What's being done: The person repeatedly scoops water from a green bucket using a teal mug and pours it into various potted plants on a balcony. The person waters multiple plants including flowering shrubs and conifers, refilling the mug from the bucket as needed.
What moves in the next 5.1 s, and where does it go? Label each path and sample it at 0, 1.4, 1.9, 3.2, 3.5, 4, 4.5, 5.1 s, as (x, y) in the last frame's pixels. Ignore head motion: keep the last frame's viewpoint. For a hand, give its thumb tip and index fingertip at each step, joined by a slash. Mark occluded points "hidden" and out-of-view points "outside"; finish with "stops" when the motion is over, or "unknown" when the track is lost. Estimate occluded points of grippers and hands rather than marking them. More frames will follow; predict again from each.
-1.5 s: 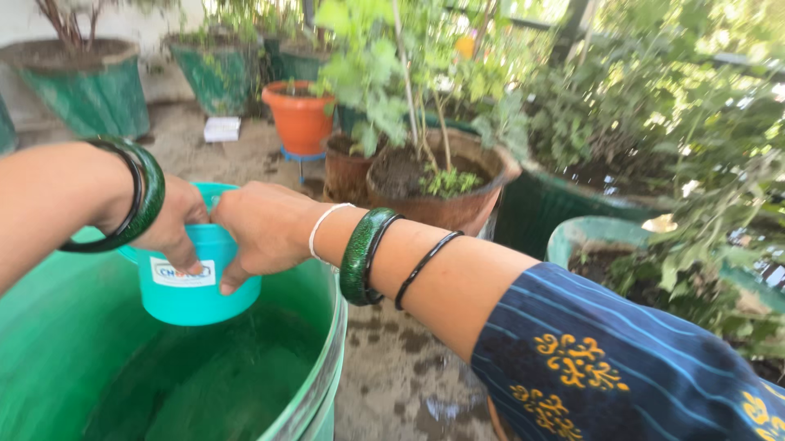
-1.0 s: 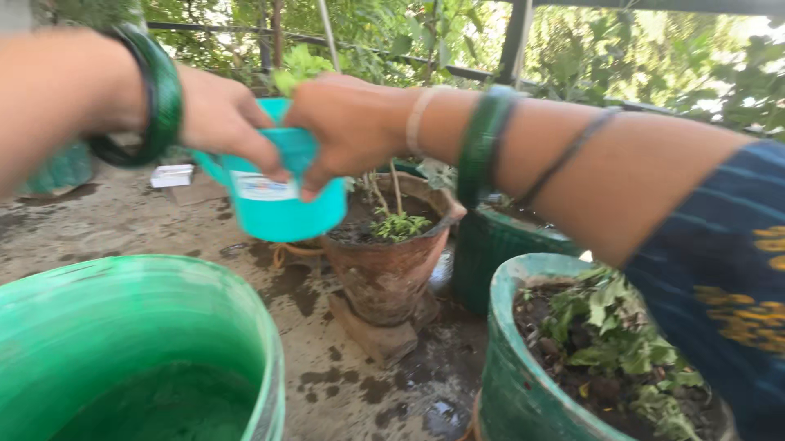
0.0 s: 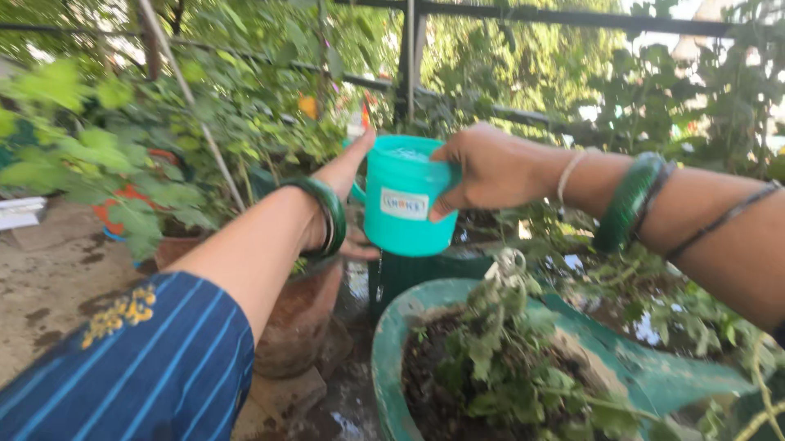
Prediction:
teal plastic mug: (411, 196) (365, 209) (316, 204) outside outside outside outside hidden
left hand: (373, 127)/(386, 196) (288, 233)/(287, 245) (264, 194)/(274, 232) outside (432, 84)/(435, 112) (565, 97)/(567, 126) (683, 97)/(648, 124) unknown
right hand: (440, 221)/(437, 191) (384, 216)/(351, 187) (349, 220)/(340, 203) outside outside outside unknown

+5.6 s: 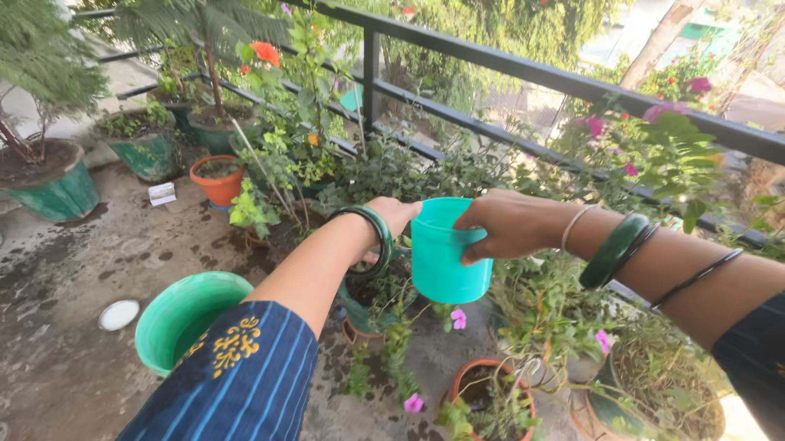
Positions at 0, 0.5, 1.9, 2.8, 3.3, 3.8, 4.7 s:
teal plastic mug: (450, 250) (539, 237) (694, 267) (718, 258) (723, 251) (738, 251) (674, 242)
left hand: (419, 204)/(410, 218) (492, 240)/(477, 224) (662, 254)/(632, 243) (676, 239)/(652, 232) (669, 245)/(649, 232) (681, 240)/(661, 231) (674, 239)/(644, 224)
right hand: (469, 264)/(468, 244) (562, 246)/(557, 225) (718, 266)/(677, 245) (721, 250)/(687, 242) (722, 237)/(689, 232) (731, 233)/(694, 231) (682, 203)/(650, 220)

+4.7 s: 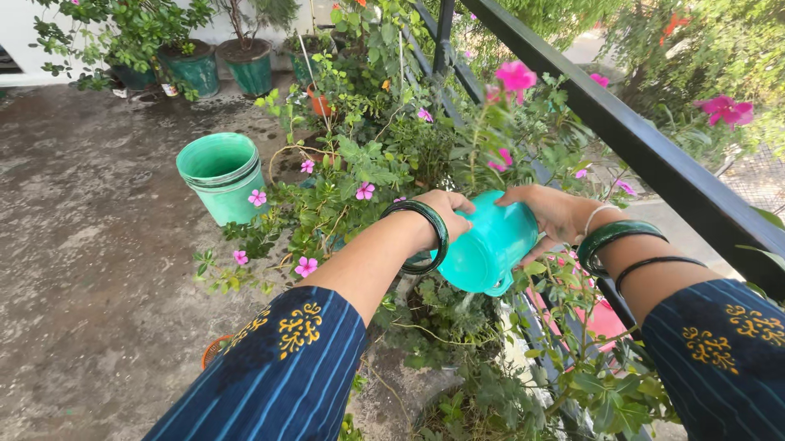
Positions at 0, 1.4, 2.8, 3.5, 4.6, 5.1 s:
teal plastic mug: (486, 243) (104, 144) (180, 106) (235, 190) (228, 191) (197, 130)
left hand: (468, 228)/(470, 211) (87, 150)/(108, 144) (167, 116)/(180, 117) (205, 170)/(217, 162) (210, 166)/(214, 161) (178, 133)/(191, 130)
right hand: (499, 201)/(496, 220) (134, 176)/(102, 120) (176, 116)/(198, 111) (227, 194)/(247, 189) (226, 200)/(237, 198) (191, 141)/(208, 137)

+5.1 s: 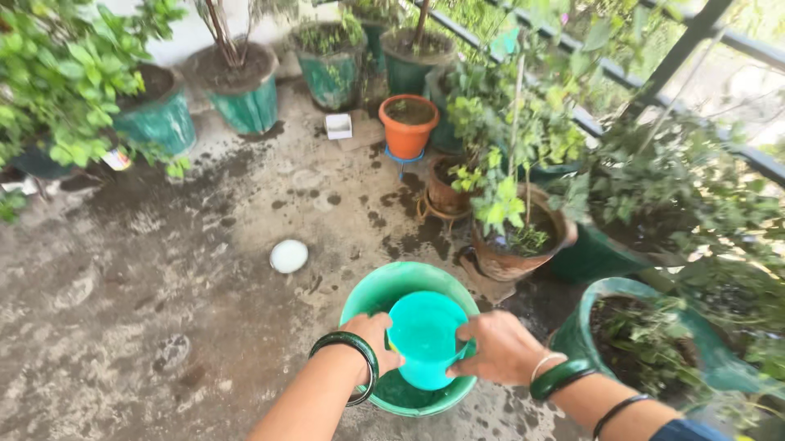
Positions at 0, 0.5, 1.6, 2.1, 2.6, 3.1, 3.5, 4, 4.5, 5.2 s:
teal plastic mug: (428, 338) (444, 202) outside outside outside outside outside outside outside outside
left hand: (398, 363)/(384, 325) (402, 264)/(401, 174) outside outside outside outside outside outside outside outside
right hand: (454, 378)/(465, 347) (485, 235)/(507, 202) outside outside outside outside outside outside outside outside

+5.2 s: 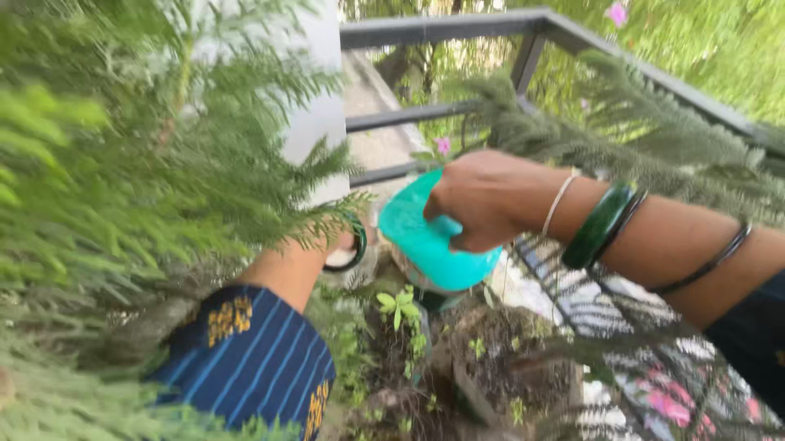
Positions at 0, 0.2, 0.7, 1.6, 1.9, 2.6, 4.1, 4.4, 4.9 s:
teal plastic mug: (438, 235) (434, 231) (438, 216) (409, 214) (406, 189) (418, 160) (410, 128) (408, 125) (406, 122)
left hand: (368, 230)/(366, 208) (367, 227)/(367, 207) (364, 224)/(367, 205) (373, 197)/(369, 174) (395, 197)/(388, 170) (402, 192)/(385, 183) (388, 172)/(361, 141) (383, 166)/(361, 139) (381, 165)/(355, 139)
right hand: (461, 246)/(428, 220) (463, 239)/(425, 218) (457, 226)/(425, 201) (411, 205)/(423, 179) (403, 174)/(419, 162) (417, 127)/(427, 122) (413, 88)/(425, 97) (418, 82)/(432, 95) (416, 81)/(431, 93)

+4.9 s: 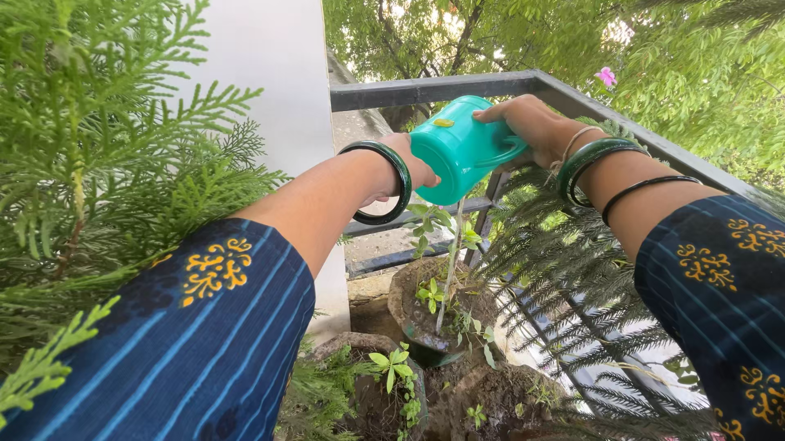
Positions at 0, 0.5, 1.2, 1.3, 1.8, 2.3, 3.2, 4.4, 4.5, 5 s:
teal plastic mug: (461, 149) (460, 147) (466, 138) (468, 133) (436, 148) (352, 206) outside hidden hidden hidden
left hand: (436, 183)/(413, 160) (418, 163)/(420, 152) (432, 173)/(444, 144) (432, 172)/(442, 146) (421, 183)/(396, 169) (339, 182)/(328, 159) outside/(78, 363) unknown
right hand: (475, 114)/(485, 127) (481, 111)/(484, 124) (500, 112)/(502, 127) (504, 111)/(507, 125) (442, 129)/(460, 118) (344, 187)/(364, 161) outside/(202, 319) unknown

